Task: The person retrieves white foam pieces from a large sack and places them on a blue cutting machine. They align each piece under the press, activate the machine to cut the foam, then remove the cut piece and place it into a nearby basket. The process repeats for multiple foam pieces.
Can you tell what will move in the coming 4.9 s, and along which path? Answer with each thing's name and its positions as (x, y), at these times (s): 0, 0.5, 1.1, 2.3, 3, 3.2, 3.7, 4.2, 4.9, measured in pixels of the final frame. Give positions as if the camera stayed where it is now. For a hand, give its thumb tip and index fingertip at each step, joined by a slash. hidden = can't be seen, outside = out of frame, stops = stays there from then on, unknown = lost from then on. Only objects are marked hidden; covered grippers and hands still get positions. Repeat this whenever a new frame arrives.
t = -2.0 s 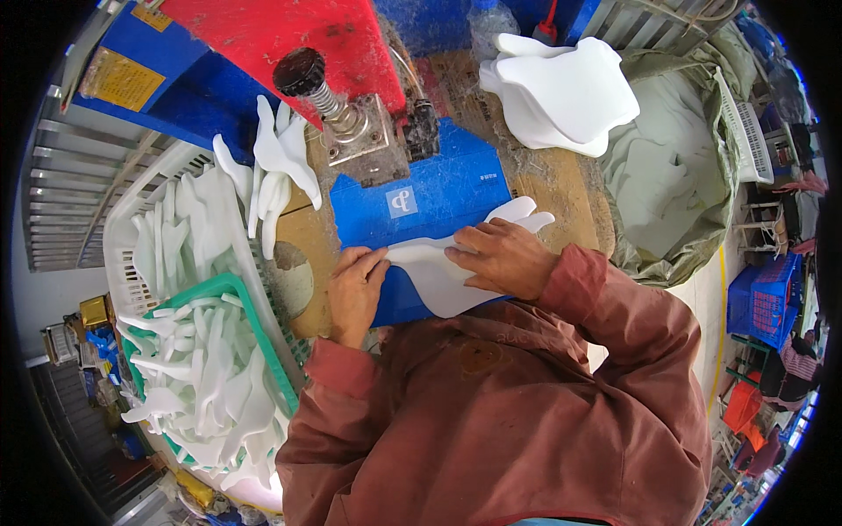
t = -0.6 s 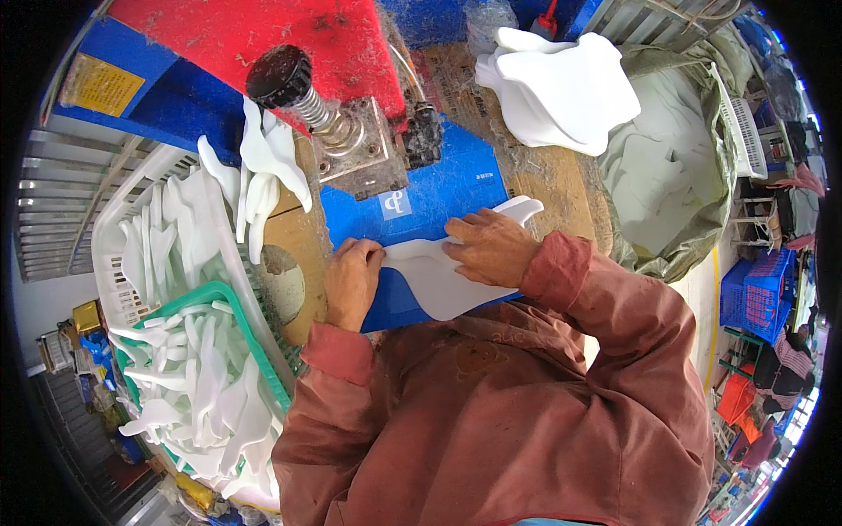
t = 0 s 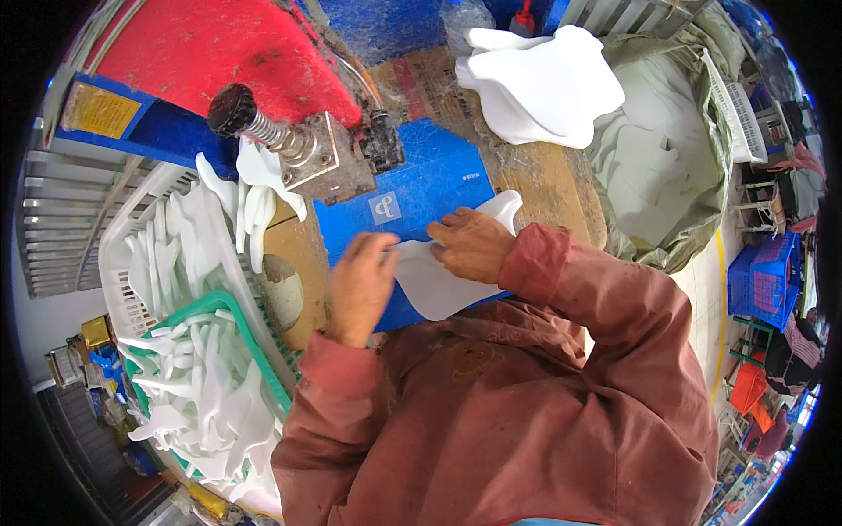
wide white foam panel: (442, 280) (463, 273) (462, 271) (477, 265) (480, 263) (479, 262) (489, 258) (481, 263) (447, 288)
narrow curved white foam strip: (437, 251) (454, 248) (455, 248) (465, 241) (463, 240) (463, 237) (466, 242) (461, 242) (443, 279)
left hand: (390, 251)/(385, 243) (434, 258)/(429, 238) (439, 262)/(432, 244) (470, 253)/(472, 230) (468, 255)/(471, 231) (467, 254)/(470, 230) (478, 250)/(477, 228) (473, 249)/(467, 215) (437, 290)/(432, 263)
right hand: (450, 259)/(448, 254) (493, 236)/(485, 222) (486, 221)/(483, 212) (516, 212)/(515, 205) (514, 203)/(515, 195) (511, 206)/(517, 199) (524, 197)/(518, 196) (513, 223)/(504, 205) (514, 266)/(497, 246)

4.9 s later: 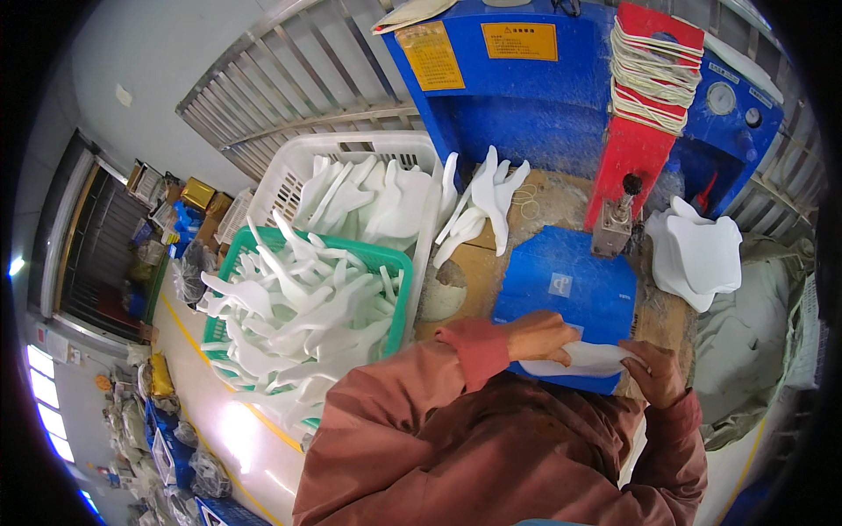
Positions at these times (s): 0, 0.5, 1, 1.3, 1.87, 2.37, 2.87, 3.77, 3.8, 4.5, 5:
wide white foam panel: (574, 360) (434, 239) (304, 159) hidden hidden hidden hidden hidden hidden hidden hidden
narrow curved white foam strip: (575, 352) (434, 234) (308, 156) hidden hidden hidden hidden hidden hidden hidden hidden
wide white foam panel: (707, 252) (707, 252) (707, 252) (706, 251) (688, 290) (555, 337) (517, 309) (571, 291) (574, 290) (572, 286) (596, 300)
left hand: (563, 360)/(569, 340) (396, 262)/(398, 242) (297, 189)/(281, 164) (403, 238)/(407, 210) (624, 358)/(626, 318) (508, 349)/(512, 319) (465, 318)/(461, 287) (537, 288)/(540, 266) (539, 287)/(543, 265) (526, 278)/(528, 251) (553, 290)/(554, 263)
right hand: (628, 365)/(625, 345) (618, 368)/(617, 337) (656, 346)/(663, 318) (682, 289)/(695, 262) (680, 352)/(690, 326) (612, 337)/(608, 321) (567, 305)/(566, 282) (629, 296)/(631, 272) (632, 295)/(634, 271) (630, 286)/(629, 267) (653, 306)/(652, 284)

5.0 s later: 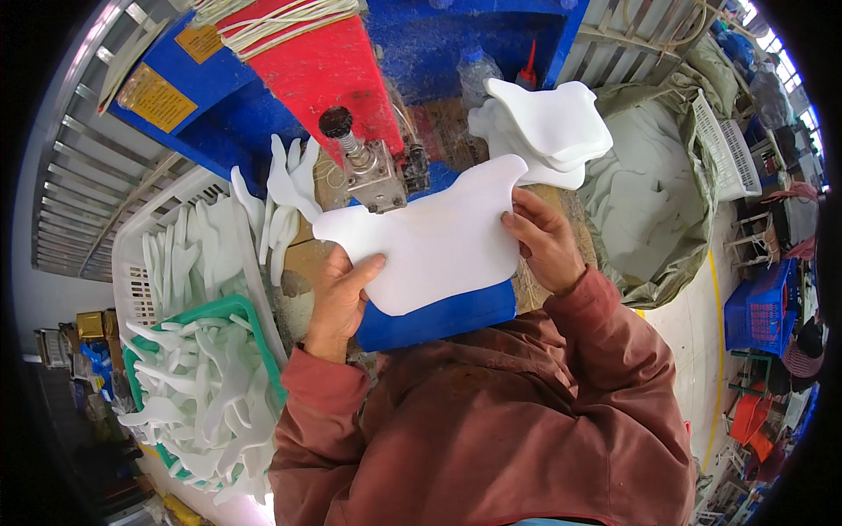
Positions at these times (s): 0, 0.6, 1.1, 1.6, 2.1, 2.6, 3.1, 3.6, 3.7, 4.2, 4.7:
wide white foam panel: (432, 245) (474, 252) (492, 258) (447, 297) stops
narrow curved white foam strip: (284, 185) (284, 185) (284, 185) (284, 185) (276, 185) (430, 337) (441, 333) (436, 302) (435, 294) (433, 282) (431, 279)
left hand: (381, 258)/(372, 226) (422, 259)/(419, 230) (441, 264)/(441, 241) (324, 225)/(300, 221) (297, 216)/(271, 205) (367, 334)/(373, 315) (388, 329)/(393, 305) (379, 313)/(380, 297) (379, 306)/(379, 292) (379, 293)/(376, 283) (379, 291)/(376, 283)
right hand: (506, 217)/(496, 192) (545, 232)/(537, 205) (560, 245)/(550, 219) (533, 275)/(531, 270) (526, 288)/(522, 277) (461, 340)/(437, 301) (467, 371)/(445, 323) (473, 329)/(450, 297) (472, 324)/(448, 292) (460, 319)/(440, 286) (457, 311)/(441, 283)

